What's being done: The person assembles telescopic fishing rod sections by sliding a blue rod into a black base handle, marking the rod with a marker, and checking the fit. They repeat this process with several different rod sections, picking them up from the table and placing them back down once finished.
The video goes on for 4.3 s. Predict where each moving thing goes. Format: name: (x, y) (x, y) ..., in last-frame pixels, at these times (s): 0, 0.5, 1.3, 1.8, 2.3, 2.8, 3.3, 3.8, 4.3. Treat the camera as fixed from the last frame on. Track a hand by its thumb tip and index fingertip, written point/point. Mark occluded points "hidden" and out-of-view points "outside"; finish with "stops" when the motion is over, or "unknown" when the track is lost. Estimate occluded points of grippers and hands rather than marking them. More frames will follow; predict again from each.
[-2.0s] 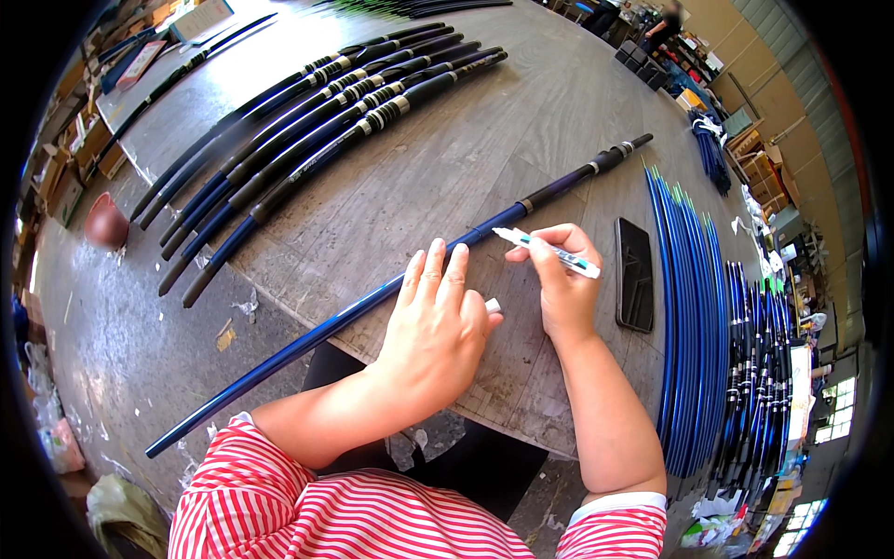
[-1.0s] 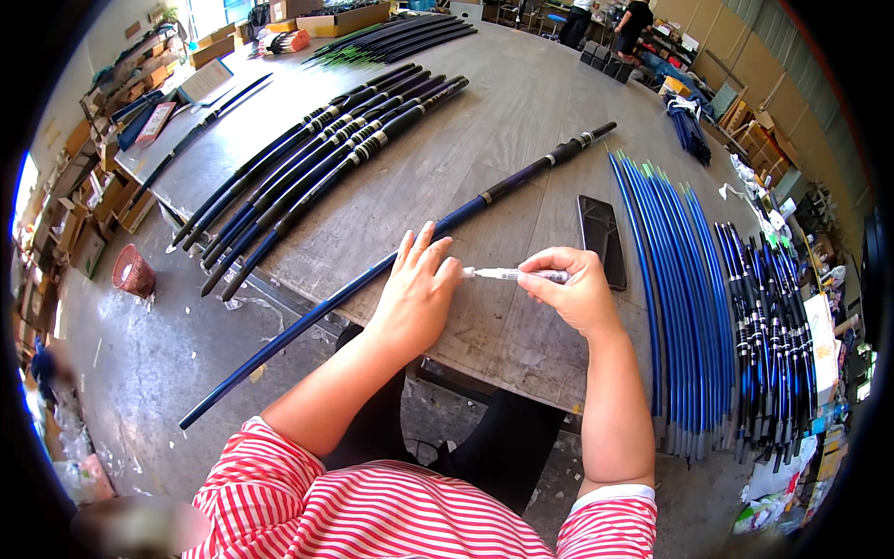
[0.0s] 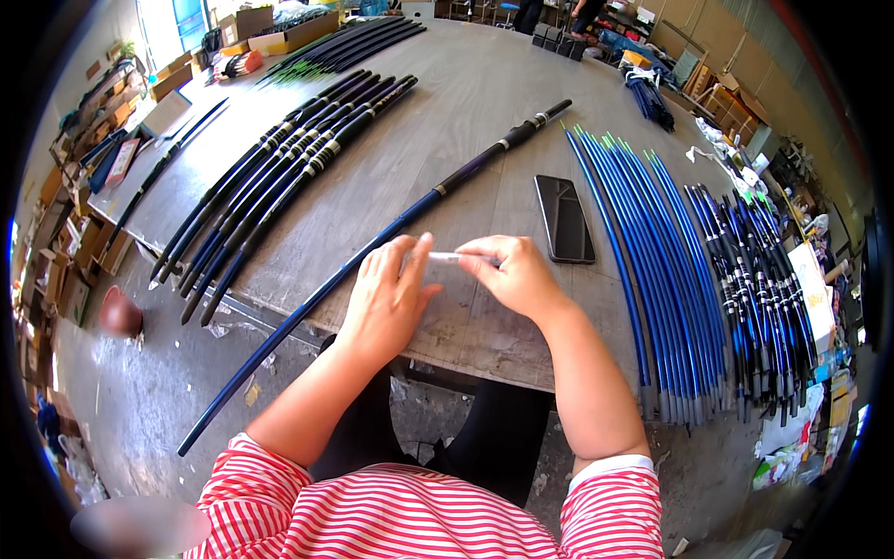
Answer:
assembled blue and black fishing rod: (380, 239) (380, 239) (382, 279) (515, 256) (723, 358) (571, 336) (427, 387) (322, 340) (260, 368)
white marker pen: (458, 257) (509, 213) (507, 220) stops
small white marker cap: (434, 256) (501, 197) stops
left hand: (429, 288)/(427, 248) (295, 341)/(285, 321) (216, 479)/(219, 468) (301, 475)/(294, 480) (320, 476)/(323, 493) (321, 423)/(375, 443) (207, 392)/(213, 400) (230, 340)/(263, 297) (393, 369)/(407, 365)
right hand: (470, 259)/(469, 248) (503, 245)/(510, 224) (481, 173)/(474, 182) (639, 115)/(602, 132) (831, 250)/(801, 289) (366, 487)/(369, 398) (639, 339)/(603, 320) (523, 352)/(468, 355) (558, 387)/(487, 368)

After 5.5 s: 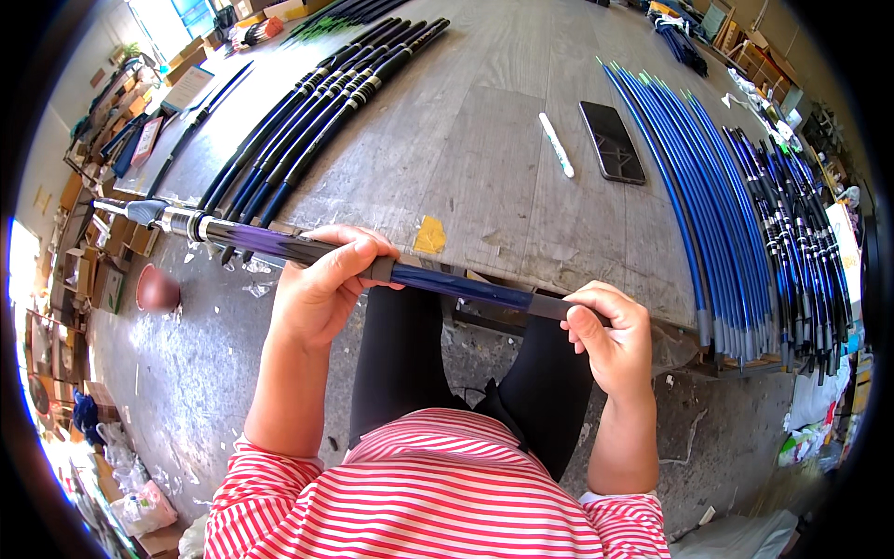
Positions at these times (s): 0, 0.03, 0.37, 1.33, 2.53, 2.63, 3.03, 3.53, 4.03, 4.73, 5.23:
assembled blue and black fishing rod: (286, 247) (285, 246) (278, 207) (355, 134) (349, 126) stops
black rod handle with silver rings: hidden hidden hidden hidden (772, 240) (778, 235) (760, 128) (395, 86) (271, 100) (160, 28) (127, 68)
blue rod section with green tip: hidden hidden hidden (671, 184) (671, 184) (671, 184) (671, 184) (671, 184) (671, 184) (546, 135) (446, 236)
left hand: (362, 245)/(375, 245) (363, 246)/(377, 246) (430, 270)/(430, 268) (341, 169)/(325, 162) (482, 204)/(473, 197) (482, 203)/(474, 197) (532, 246)/(532, 216) (535, 352)/(535, 301) (453, 290)/(432, 239) (256, 68)/(236, 54) (200, 65)/(188, 73)
right hand: (564, 315)/(561, 302) (564, 314)/(561, 301) (512, 315)/(487, 319) (543, 229)/(547, 232) (781, 327)/(784, 332) (790, 326)/(783, 337) (739, 307)/(703, 295) (565, 339)/(515, 331) (686, 309)/(698, 290) (626, 394)/(611, 384) (612, 410)/(606, 418)

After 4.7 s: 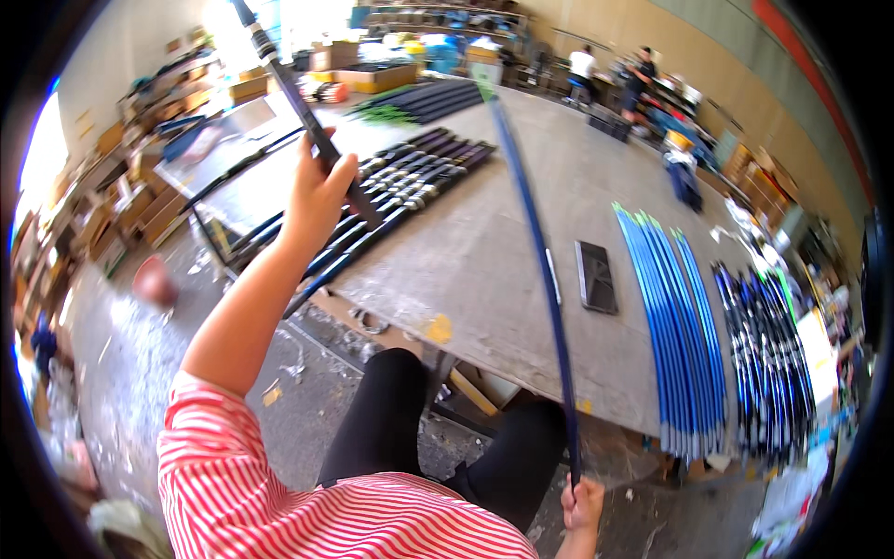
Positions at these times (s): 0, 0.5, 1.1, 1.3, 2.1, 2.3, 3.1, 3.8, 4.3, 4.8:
black rod handle with silver rings: (272, 63) (229, 77) (258, 73) (257, 73) (287, 66) (285, 68) (304, 64) (492, 321) (490, 385) (482, 398)
blue rod section with green tip: (545, 266) (447, 333) (452, 334) (450, 334) (444, 313) (446, 314) (442, 320) (410, 76) (375, 198) (336, 228)
left hand: (352, 158)/(336, 135) (300, 123)/(286, 122) (317, 127)/(306, 119) (316, 129)/(304, 119) (341, 143)/(327, 129) (342, 142)/(326, 124) (362, 159)/(345, 133) (520, 461)/(528, 441) (324, 193)/(389, 181) (310, 198)/(328, 228)
right hand: (578, 485)/(567, 478) (565, 501)/(558, 508) (562, 502)/(558, 501) (562, 502)/(558, 505) (561, 503)/(557, 496) (560, 505)/(558, 497) (554, 498)/(548, 494) (562, 458)/(528, 443) (568, 502)/(562, 492) (599, 507)/(597, 501)

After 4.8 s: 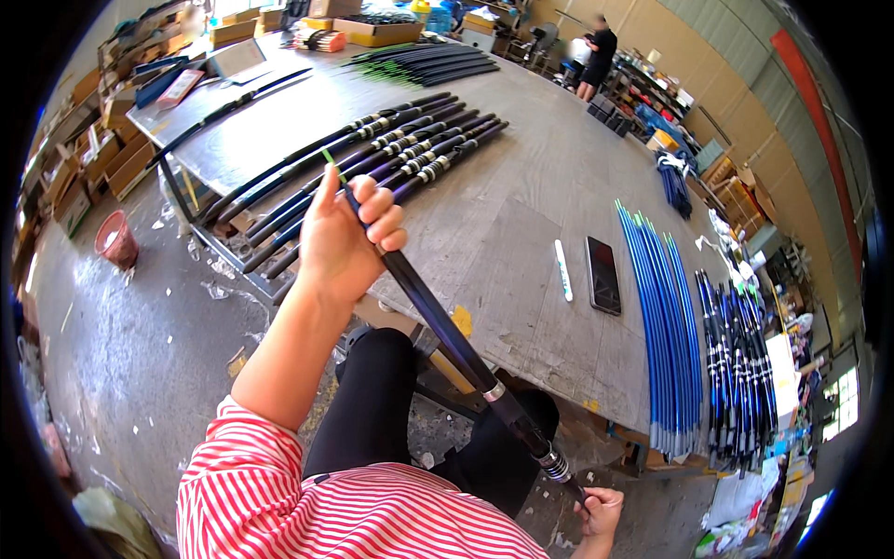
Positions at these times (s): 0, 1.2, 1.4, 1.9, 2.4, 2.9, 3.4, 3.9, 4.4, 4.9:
white marker pen: (563, 270) (563, 270) (563, 270) (563, 270) (563, 270) (563, 270) (563, 270) (566, 270) (560, 243) (506, 307)
small white marker cap: (557, 246) (557, 246) (557, 246) (557, 246) (557, 246) (557, 246) (557, 246) (561, 245) (547, 221) (516, 265)
black rod handle with silver rings: (499, 397) (575, 443) (650, 407) (697, 298) (741, 264) (730, 235) (645, 179) (581, 180) (582, 196) (571, 193)
blue rod section with green tip: (351, 198) hidden hidden (458, 429) (513, 401) (514, 348) (462, 349) (377, 296) (379, 280) (395, 297)
left hand: (326, 161)/(351, 203) (421, 387)/(450, 384) (464, 411)/(498, 412) (481, 418)/(513, 423) (478, 408)/(483, 437) (349, 411)/(352, 395) (293, 470)/(276, 488) (238, 422)/(227, 452) (254, 384)/(247, 380) (475, 322)/(483, 303)
right hand: (591, 499)/(586, 492) (734, 451)/(725, 435) (781, 398)/(774, 348) (520, 403)/(531, 382) (544, 390)/(567, 357) (682, 263)/(678, 264) (615, 199)/(610, 221) (559, 226)/(568, 237) (562, 255)/(562, 257) (510, 293)/(519, 304)

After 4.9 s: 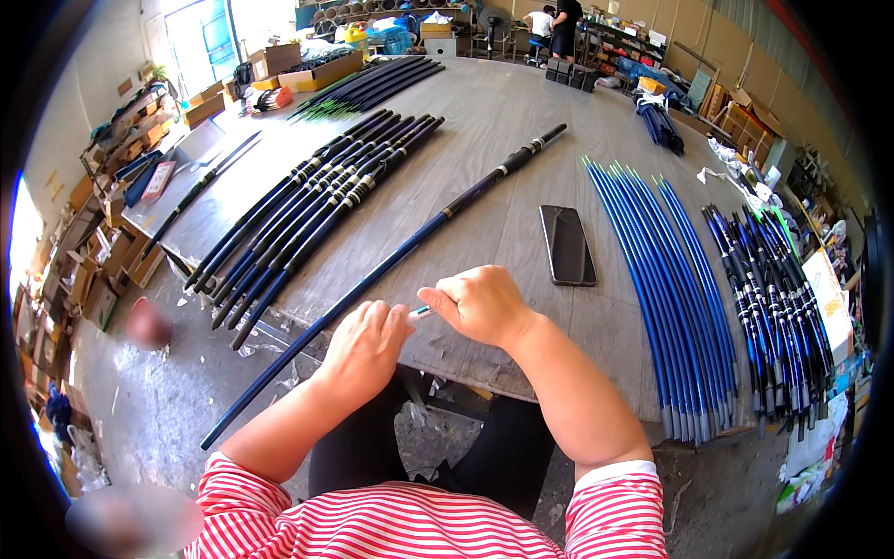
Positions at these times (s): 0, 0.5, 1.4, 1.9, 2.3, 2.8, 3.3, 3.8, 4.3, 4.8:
white marker pen: (423, 310) (523, 239) (451, 226) (456, 237) (456, 237) (465, 230) (488, 214) (501, 248) (487, 281) (473, 287)
small white marker cap: (438, 260) (392, 333) (416, 296) (416, 298) (415, 297) (412, 297) (409, 290) (431, 268) (435, 287) (436, 291)
black rod handle with silver rings: (511, 164) (511, 164) (493, 167) (491, 169) (492, 169) (491, 169) (501, 168) stops
left hand: (402, 332)/(402, 312) (386, 322)/(381, 365) (425, 317)/(405, 302) (427, 323)/(404, 305) (428, 321)/(404, 303) (426, 321)/(403, 304) (420, 308)/(403, 294) (435, 278)/(433, 278) (434, 293)/(438, 286) (437, 297)/(440, 288)
right hand: (425, 295)/(449, 303) (537, 216)/(545, 244) (447, 222)/(449, 220) (451, 231)/(454, 236) (450, 232)/(452, 235) (463, 221)/(463, 225) (495, 200)/(489, 207) (513, 252)/(507, 242) (490, 289)/(491, 277) (482, 295)/(482, 280)

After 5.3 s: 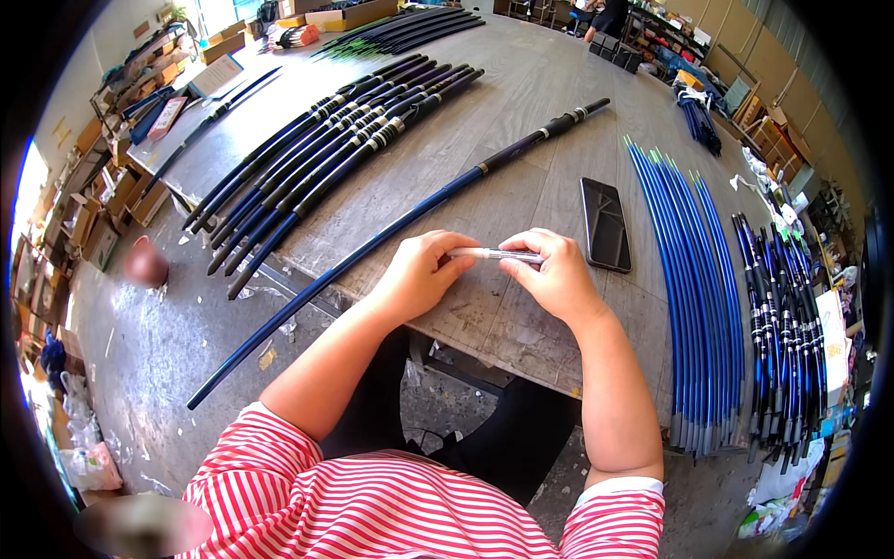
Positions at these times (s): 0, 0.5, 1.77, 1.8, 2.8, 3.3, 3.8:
white marker pen: (499, 254) (492, 265) (556, 217) stops
small white marker cap: (464, 252) (474, 263) (539, 191) stops
left hand: (471, 259)/(472, 248) (474, 270)/(472, 260) (476, 274)/(473, 255) (467, 272)/(464, 254) (479, 285)/(475, 266) (474, 285)/(474, 268) (468, 279)/(467, 263)
right hand: (506, 264)/(508, 250) (500, 271)/(502, 269) unknown

